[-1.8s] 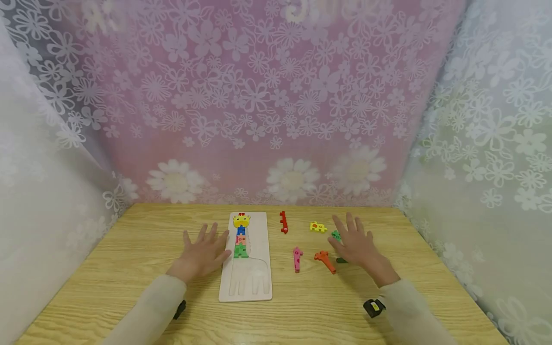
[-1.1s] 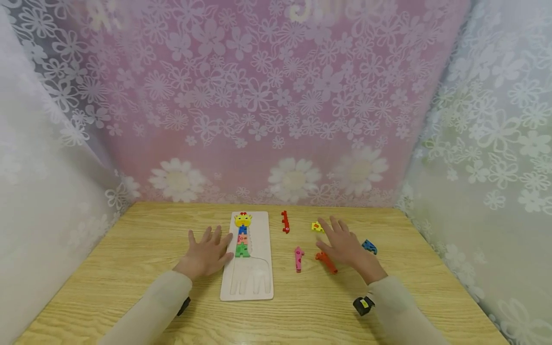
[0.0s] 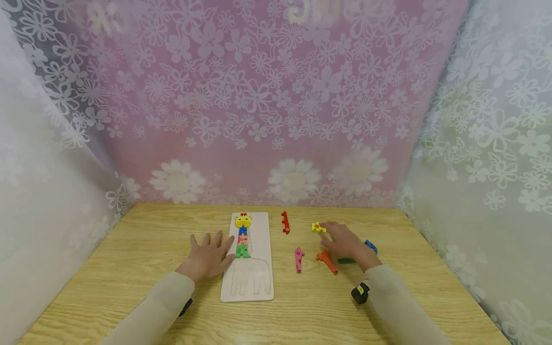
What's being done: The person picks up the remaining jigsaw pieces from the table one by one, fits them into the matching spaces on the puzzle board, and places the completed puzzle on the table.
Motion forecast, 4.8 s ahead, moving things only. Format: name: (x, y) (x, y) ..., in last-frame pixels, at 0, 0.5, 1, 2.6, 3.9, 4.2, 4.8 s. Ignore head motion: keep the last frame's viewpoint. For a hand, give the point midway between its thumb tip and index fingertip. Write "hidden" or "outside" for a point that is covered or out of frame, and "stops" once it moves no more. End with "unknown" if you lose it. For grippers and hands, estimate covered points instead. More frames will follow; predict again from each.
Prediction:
right hand: (325, 232) (331, 233) (335, 236) (368, 244) (366, 246) (364, 247) (360, 246)

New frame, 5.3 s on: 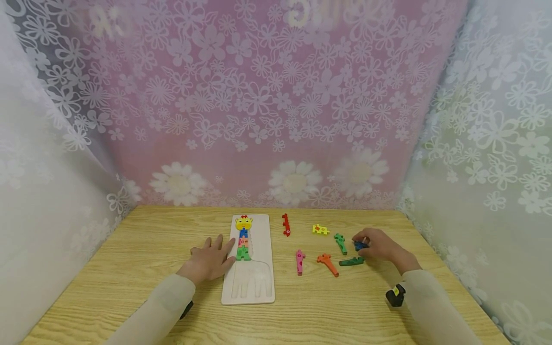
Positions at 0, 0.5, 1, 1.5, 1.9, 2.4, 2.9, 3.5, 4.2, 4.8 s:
blue curved jigsaw piece: (361, 245) (351, 241) (337, 238) (322, 236) (310, 238) (294, 246) (280, 251) (266, 259) (259, 264) (259, 264)
right hand: (359, 247) (348, 242) (334, 240) (321, 238) (309, 241) (294, 248) (279, 253) (266, 261) (258, 265) (259, 266)

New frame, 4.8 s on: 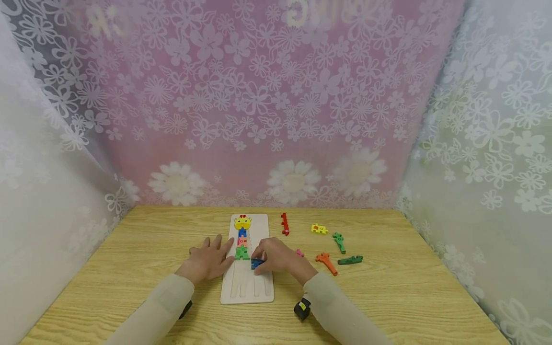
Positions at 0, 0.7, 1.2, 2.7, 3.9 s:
right hand: (258, 266) (260, 266) (260, 266) (278, 248) (311, 231)

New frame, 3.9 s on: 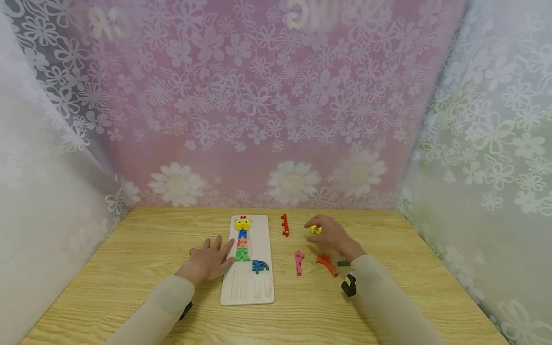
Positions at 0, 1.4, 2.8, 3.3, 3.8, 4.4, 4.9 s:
yellow jigsaw piece with orange spot: (317, 230) (317, 229) (289, 238) (280, 246) (275, 251) (269, 254) (264, 256)
right hand: (311, 233) (319, 230) (291, 241) (282, 248) (277, 253) (270, 256) (266, 258)

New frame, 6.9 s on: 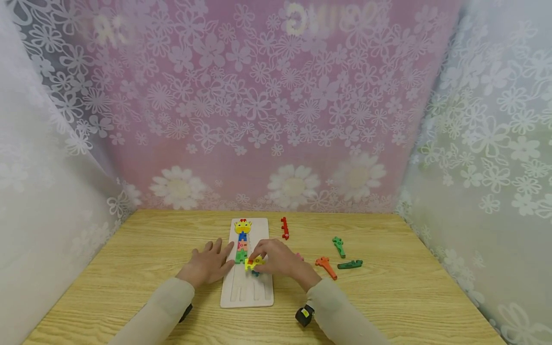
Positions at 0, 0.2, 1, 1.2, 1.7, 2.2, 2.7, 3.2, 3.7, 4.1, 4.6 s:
yellow jigsaw piece with orange spot: (253, 264) (252, 264) (247, 265) (246, 266) stops

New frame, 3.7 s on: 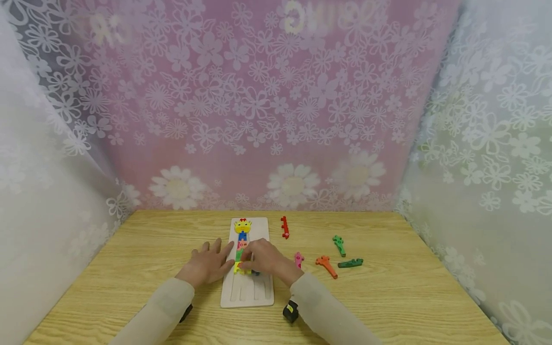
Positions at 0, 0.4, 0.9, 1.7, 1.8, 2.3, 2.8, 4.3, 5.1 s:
right hand: (246, 264) (250, 267) (251, 268) (251, 268) (251, 267) (255, 259) (274, 234) (286, 232) (286, 231)

